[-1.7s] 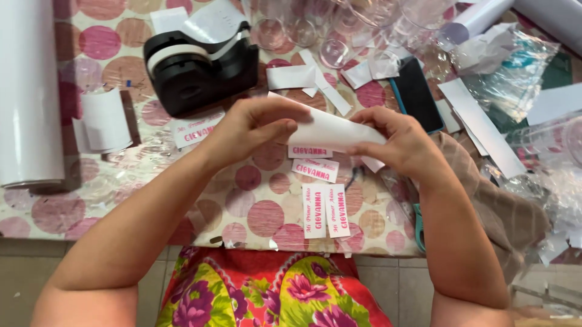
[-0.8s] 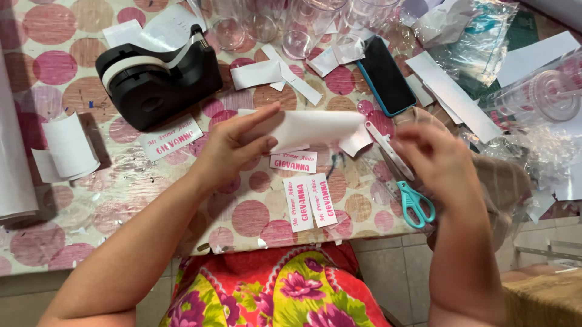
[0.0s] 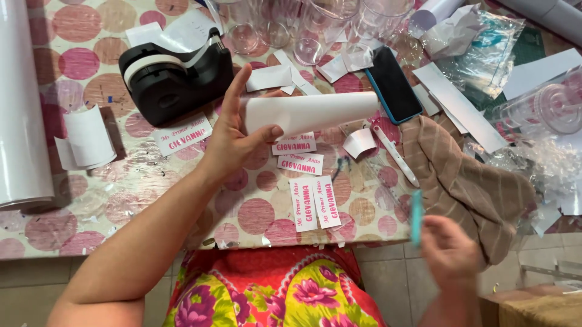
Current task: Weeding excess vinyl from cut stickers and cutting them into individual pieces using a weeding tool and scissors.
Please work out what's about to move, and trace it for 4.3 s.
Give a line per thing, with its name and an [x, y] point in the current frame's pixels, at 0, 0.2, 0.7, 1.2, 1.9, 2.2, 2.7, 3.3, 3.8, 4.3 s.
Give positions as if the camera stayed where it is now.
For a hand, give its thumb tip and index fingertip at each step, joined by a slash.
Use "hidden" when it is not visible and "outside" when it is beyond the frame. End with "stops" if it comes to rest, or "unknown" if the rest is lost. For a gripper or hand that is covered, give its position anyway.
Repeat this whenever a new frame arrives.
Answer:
long white transfer tape strip: [311, 112] [320, 113] [324, 120] [322, 123] [322, 111] [326, 86] [325, 97] stops
short glossy white transfer tape backing piece: hidden hidden hidden hidden hidden [269, 101] [266, 105] [332, 163] [328, 165] [329, 167]
teal-handled scissors: [416, 207] [328, 225] [316, 177] [315, 174] [309, 152] [292, 118] [376, 182] [387, 172] stops
left hand: [280, 130]/[247, 68] [283, 135]/[243, 68] [288, 142]/[253, 76] [289, 145]/[261, 79] [289, 135]/[259, 70] [275, 107]/[241, 59] [269, 114]/[241, 63] [338, 171]/[347, 149] stops
right hand: [413, 236]/[416, 221] [330, 254]/[322, 242] [312, 203]/[315, 211] [314, 201]/[309, 206] [303, 176]/[308, 190] [295, 144]/[306, 154] [397, 205]/[402, 195] [361, 162]/[367, 147] [349, 161]/[358, 151] [349, 162]/[354, 152]

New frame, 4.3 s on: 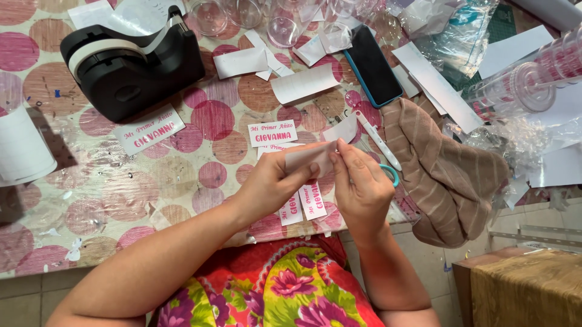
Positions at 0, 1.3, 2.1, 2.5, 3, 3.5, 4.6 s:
short glossy white transfer tape backing piece: [312, 160] [302, 178] [197, 122] stops
clear transfer film: hidden hidden [355, 172] [353, 173] [355, 186] [292, 194] [275, 194]
pink-lettered Giovanna sticker: [290, 207] [290, 207] [284, 188] [265, 175] [211, 177] stops
pink-lettered Giovanna sticker: [312, 200] [312, 200] [312, 200] [312, 200] [307, 188] [281, 194] [273, 196]
left hand: [319, 165]/[329, 142] [310, 153]/[321, 144] [287, 218]/[305, 209] [282, 220]/[288, 196] [307, 219]/[315, 199] [263, 218]/[264, 210] [256, 230]/[263, 216]
right hand: [334, 154]/[338, 144] [323, 169]/[320, 173] [383, 168]/[385, 172] [386, 168]/[388, 171] [388, 177]/[389, 181] [321, 189]/[317, 178] [287, 182]/[284, 170]

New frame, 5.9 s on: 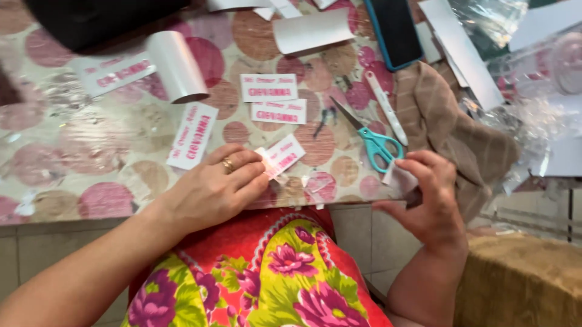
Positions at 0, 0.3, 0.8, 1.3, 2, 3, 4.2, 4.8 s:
pink-lettered Giovanna sticker: [282, 156] [293, 163] [249, 155] [245, 162] [239, 170] [236, 168] stops
small white paper scrap: [400, 177] [398, 170] [495, 50] [470, 51] stops
clear plastic ruler: [375, 145] [375, 145] [375, 145] [381, 141] [304, 137] [217, 163] [218, 192] [232, 161]
left hand: [263, 187]/[269, 177] [270, 198]/[275, 188] [248, 197]/[251, 193] [247, 205]/[254, 195] [239, 216]/[247, 206] [236, 212]/[245, 201] [229, 215]/[233, 214] [229, 212]/[240, 200]
right hand: [373, 197]/[403, 160] [383, 199]/[406, 176] [491, 62]/[494, 62] [375, 127]/[375, 122] [352, 134]/[347, 116] [258, 173]/[247, 158] [262, 193]/[246, 177] [268, 166]/[260, 151]

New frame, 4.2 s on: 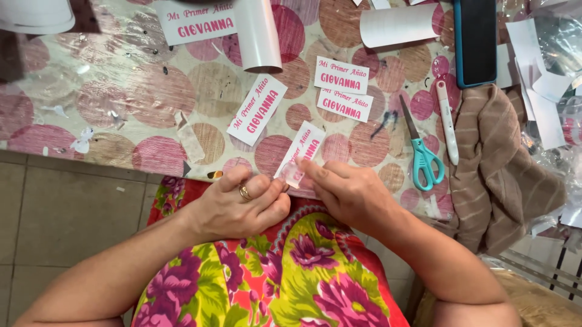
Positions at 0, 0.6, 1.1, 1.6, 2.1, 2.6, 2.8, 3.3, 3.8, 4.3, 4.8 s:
pink-lettered Giovanna sticker: [300, 154] [301, 155] [301, 153] [301, 154] [300, 153] [300, 151] [301, 152] [302, 155] [304, 151] [312, 147] [299, 167]
white weeding tool: [447, 123] [447, 123] [447, 123] [447, 123] [447, 123] [447, 123] [447, 123] [447, 123] [447, 123] [447, 123] [445, 99]
clear plastic ruler: [305, 174] [327, 146] [331, 132] [320, 148] [322, 139] [308, 158] [307, 172] [329, 136] [353, 111] [466, 95] [452, 183]
left hand: [283, 198]/[283, 197] [285, 194]/[292, 184] [285, 194]/[293, 184] [285, 195]/[293, 184] [285, 193]/[293, 183] [284, 198]/[285, 199] [286, 197]/[285, 199] [287, 195]/[289, 198] [281, 190]/[293, 185] [294, 174]/[297, 161] [307, 151]/[322, 144]
right hand: [312, 181]/[299, 162] [323, 156]/[318, 139] [329, 141]/[322, 123] [318, 152]/[310, 134] [317, 154]/[311, 134] [313, 169]/[303, 152] [314, 172]/[303, 158] [325, 148]/[317, 133] [349, 128]/[349, 100] [464, 98]/[483, 57] [441, 114]/[440, 93]

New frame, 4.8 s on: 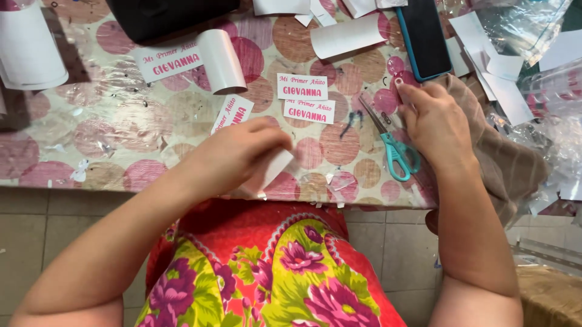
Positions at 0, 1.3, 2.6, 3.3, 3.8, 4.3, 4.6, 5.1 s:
pink-lettered Giovanna sticker: [271, 170] [272, 150] [270, 146] [271, 149] [282, 160] stops
white weeding tool: [403, 93] [385, 175] [371, 168] [372, 173] [370, 174] [371, 174] [365, 174] [365, 171]
left hand: [276, 155]/[290, 147] [284, 181]/[290, 174] [289, 164]/[288, 162] [289, 158]/[285, 158] [289, 156]/[283, 157] [285, 154]/[278, 153] stops
right hand: [403, 107]/[399, 88] [338, 166]/[345, 160] [328, 163]/[333, 161] [328, 167]/[333, 164] [324, 167]/[330, 164] [324, 166]/[330, 164] [319, 168]/[326, 164] [319, 166]/[326, 163]

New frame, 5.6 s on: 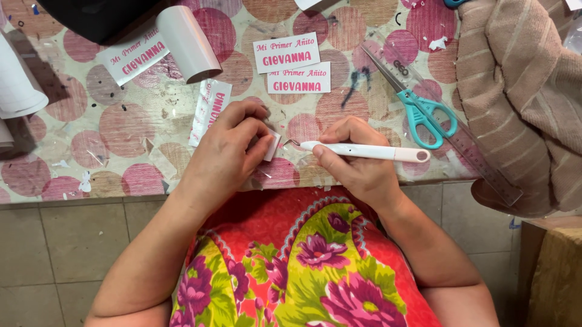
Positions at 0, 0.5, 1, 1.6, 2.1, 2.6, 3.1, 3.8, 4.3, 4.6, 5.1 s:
pink-lettered Giovanna sticker: [271, 145] [268, 143] [267, 143] [266, 141] [263, 140] [260, 138] [256, 135] [250, 132] [253, 132] [255, 135] [251, 130]
white weeding tool: [366, 151] [366, 151] [367, 151] [368, 150] [368, 150] [369, 151] [370, 151] [370, 151] [375, 136] [354, 130] [354, 131]
left hand: [273, 138]/[265, 137] [267, 136]/[259, 135] [265, 134]/[257, 133] [262, 133]/[254, 130] [257, 130]/[250, 127] [254, 126]/[246, 124] [250, 123]/[242, 119] [239, 118]/[231, 117] [244, 121]/[234, 121] [247, 122]/[242, 122] [256, 141]/[260, 133]
right hand: [318, 147]/[327, 142] [319, 147]/[327, 142] [321, 146]/[328, 141] [323, 146]/[330, 140] [323, 146]/[330, 140] [323, 146]/[330, 140] [323, 146]/[331, 141] [323, 146]/[332, 141] [322, 136]/[329, 130] [304, 130]/[311, 124] [305, 131]/[312, 125]

